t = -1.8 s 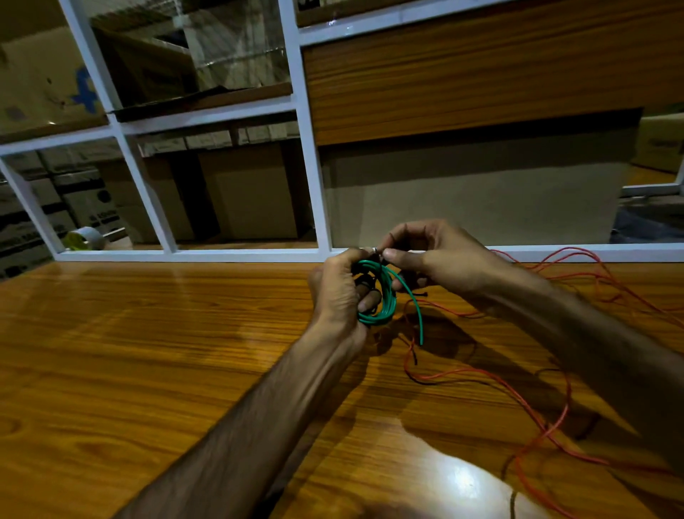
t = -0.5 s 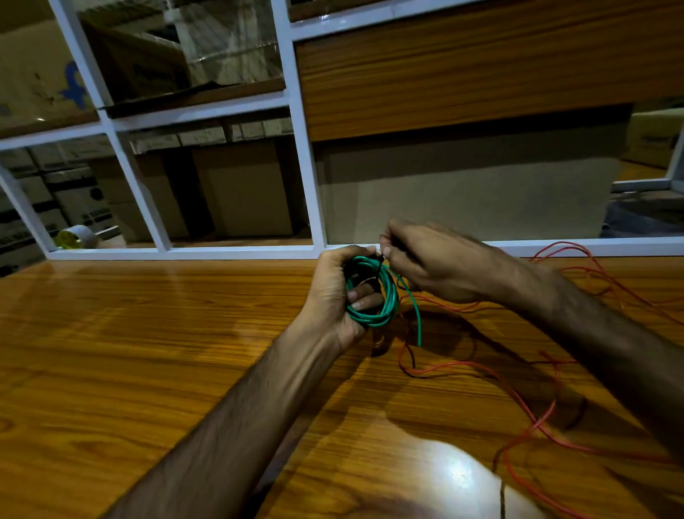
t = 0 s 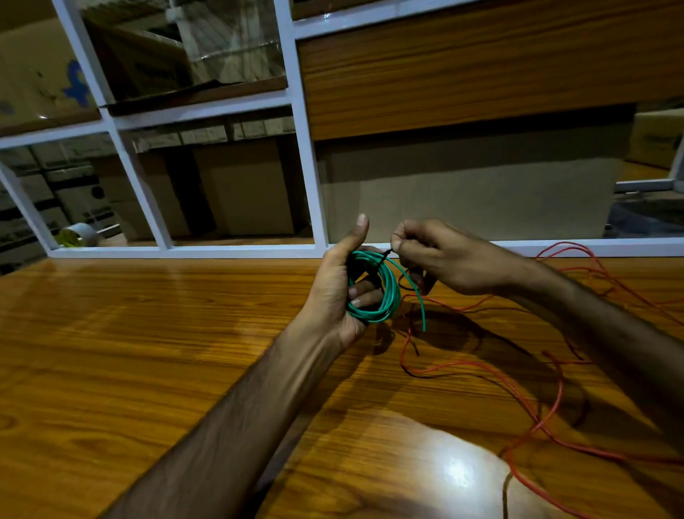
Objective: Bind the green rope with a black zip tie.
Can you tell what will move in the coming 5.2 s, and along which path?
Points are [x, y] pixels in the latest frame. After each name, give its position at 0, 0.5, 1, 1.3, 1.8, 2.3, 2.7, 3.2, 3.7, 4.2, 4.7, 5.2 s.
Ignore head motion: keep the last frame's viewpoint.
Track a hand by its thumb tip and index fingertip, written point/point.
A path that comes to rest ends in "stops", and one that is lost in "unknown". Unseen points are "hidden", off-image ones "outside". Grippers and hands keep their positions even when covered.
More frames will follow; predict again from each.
coiled green rope: [373, 287] [373, 285] [375, 284] [377, 289] [373, 291] [374, 291] [375, 288] [376, 286] [370, 286] [348, 279] [340, 279] [365, 254]
black zip tie: [383, 258] [381, 256] [384, 256] [384, 258] [387, 256] [387, 256] [388, 253] [384, 255] [374, 259] [353, 256] [343, 259] [375, 240]
left hand: [370, 221]/[375, 257] [364, 221]/[367, 264] [374, 219]/[387, 256] [384, 253]/[384, 259] [382, 256]/[378, 263] [381, 254]/[382, 262] [382, 253]/[378, 261] [379, 242]/[378, 263] [372, 243]/[370, 272] [317, 235]/[332, 275] [296, 239]/[339, 262] [319, 238]/[350, 254]
right hand: [392, 242]/[400, 258] [389, 241]/[396, 258] [391, 241]/[399, 261] [388, 242]/[395, 257] [394, 242]/[397, 259] [387, 244]/[387, 257] [392, 239]/[394, 249] [392, 242]/[394, 251] [379, 249]/[373, 262] [367, 291]/[361, 278] [351, 282]/[342, 278] [382, 262]/[375, 255]

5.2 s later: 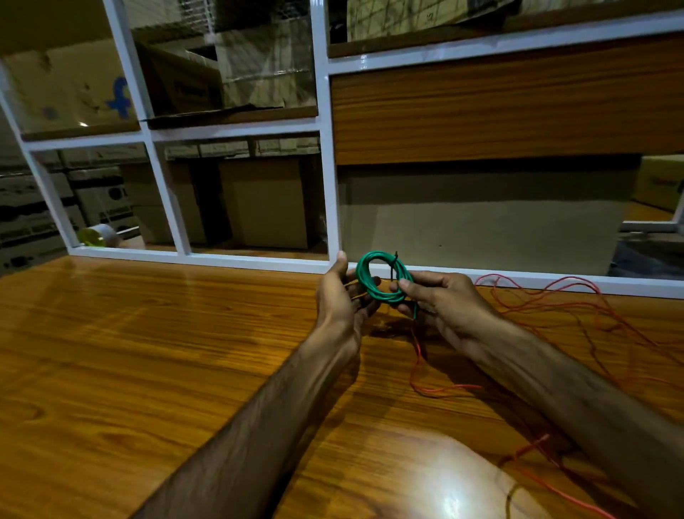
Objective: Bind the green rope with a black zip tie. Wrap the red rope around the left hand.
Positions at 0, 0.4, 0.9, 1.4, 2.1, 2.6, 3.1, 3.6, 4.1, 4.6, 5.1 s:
coiled green rope: [384, 276] [384, 274] [377, 279] [372, 273] [369, 282] stops
black zip tie: [394, 263] [394, 265] [389, 266] [380, 263] [378, 277] [380, 278] hidden hidden hidden hidden hidden
long red rope: [534, 321] [534, 321] [534, 321] [534, 321] [534, 321] [534, 321] [534, 321] [670, 454] outside [627, 393] [581, 372]
left hand: [341, 257]/[368, 274] [368, 277]/[376, 277] [361, 281]/[363, 275] [347, 285]/[348, 284] [343, 285]/[346, 283] [368, 288]/[369, 285] [461, 323]/[464, 319] outside/[572, 465] [579, 489]/[571, 484] [470, 278]/[510, 260] [400, 357]/[437, 359]
right hand: [399, 285]/[392, 278] [398, 280]/[393, 279] [389, 284]/[387, 278] [383, 276]/[391, 280] [381, 274]/[395, 279] [422, 266]/[426, 276] [616, 358]/[594, 344] outside outside outside outside

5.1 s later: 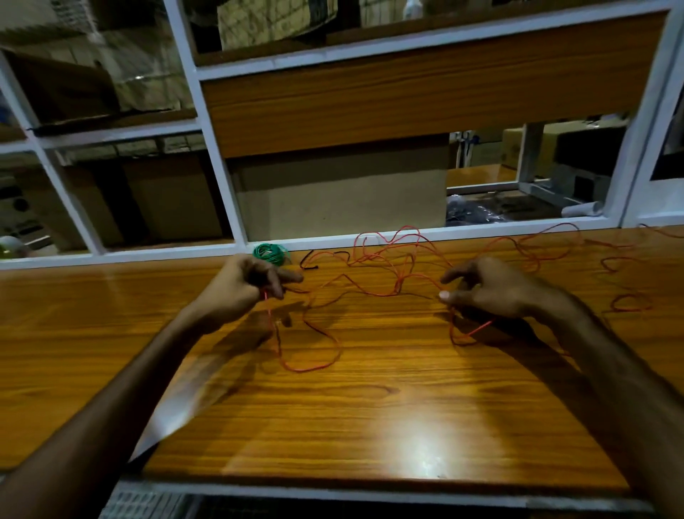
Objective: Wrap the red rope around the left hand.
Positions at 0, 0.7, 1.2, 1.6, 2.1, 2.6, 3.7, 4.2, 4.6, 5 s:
long red rope: [358, 284] [368, 284] [399, 295] [394, 314] [384, 289] [405, 321] [388, 309] [397, 299] [409, 295] [391, 299]
left hand: [259, 299]/[282, 295] [292, 259]/[320, 266] [365, 292]/[361, 283] [402, 278]/[407, 273] [343, 243]/[353, 241] [397, 283]/[392, 293] [338, 267]/[345, 276] [335, 262]/[342, 270] [340, 258]/[346, 271] [332, 254]/[306, 276]
right hand: [442, 293]/[439, 280] [433, 293]/[438, 297] [421, 248]/[416, 252] [407, 250]/[395, 246] [455, 266]/[450, 265] [434, 254]/[431, 260] [390, 250]/[397, 252] [398, 149]/[393, 156] [412, 114]/[407, 119] [403, 197]/[400, 204]

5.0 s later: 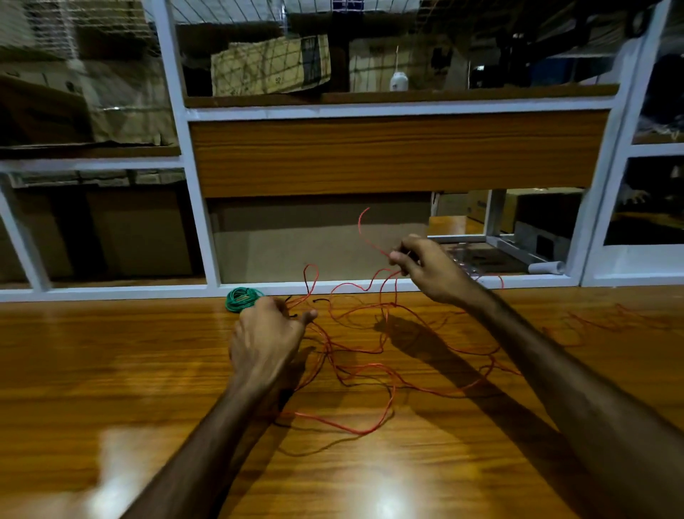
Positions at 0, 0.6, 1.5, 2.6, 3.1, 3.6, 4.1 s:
long red rope: [369, 348] [378, 353] [373, 357] [382, 352] [385, 352] [389, 345] [397, 350]
left hand: [318, 307]/[289, 330] [380, 276]/[382, 266] [391, 249]/[391, 252] [395, 261]/[399, 270] [390, 244]/[391, 242] [390, 261]/[408, 253] [372, 278]/[387, 261]
right hand: [392, 254]/[389, 259] [393, 268]/[392, 274] [404, 290]/[410, 291] [405, 280]/[406, 271] [422, 272]/[414, 258] [436, 246]/[433, 242] [412, 233]/[408, 231]

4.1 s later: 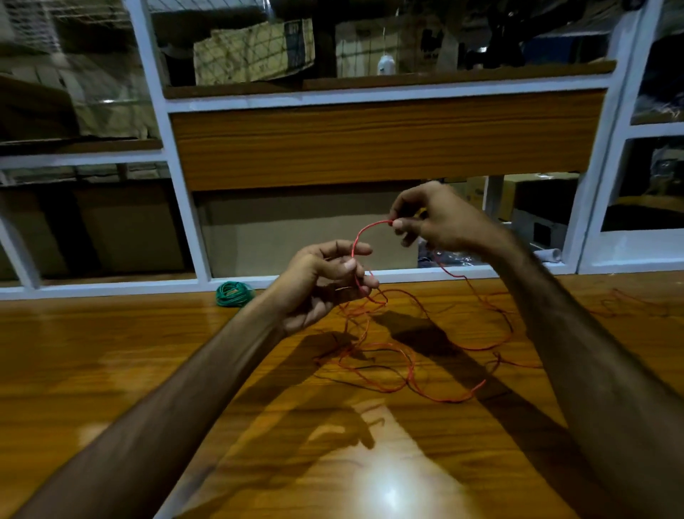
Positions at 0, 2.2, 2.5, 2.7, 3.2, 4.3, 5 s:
long red rope: [379, 342] hidden [356, 349] [359, 344] [371, 353] [357, 345] [359, 345]

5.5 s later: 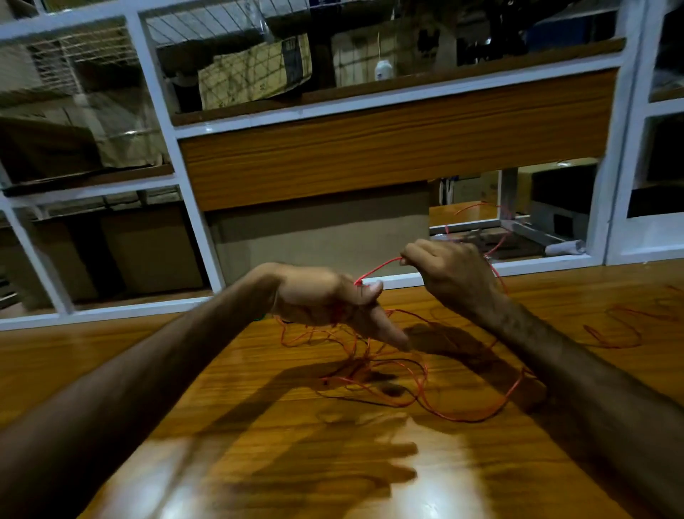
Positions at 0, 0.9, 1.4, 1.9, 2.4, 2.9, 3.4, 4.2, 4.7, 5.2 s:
long red rope: [374, 362] [368, 347] [369, 353] [375, 352] [373, 349] [372, 350] [375, 352] [374, 349] [380, 356] [372, 349]
left hand: [381, 289]/[394, 334] [359, 274]/[369, 202] [373, 275]/[370, 312] [370, 194]/[427, 197] [359, 197]/[356, 184] [375, 244]/[354, 168] [370, 247]/[384, 178] [368, 276]/[390, 292] [402, 326]/[450, 317] [376, 239]/[406, 210]
right hand: [406, 255]/[406, 257] [397, 271]/[408, 272] [415, 259]/[419, 257] [427, 258]/[414, 256] [406, 255]/[395, 251] [402, 266]/[391, 247] [406, 268]/[393, 247] [421, 267]/[404, 237] [420, 265]/[397, 235] [425, 261]/[399, 250]

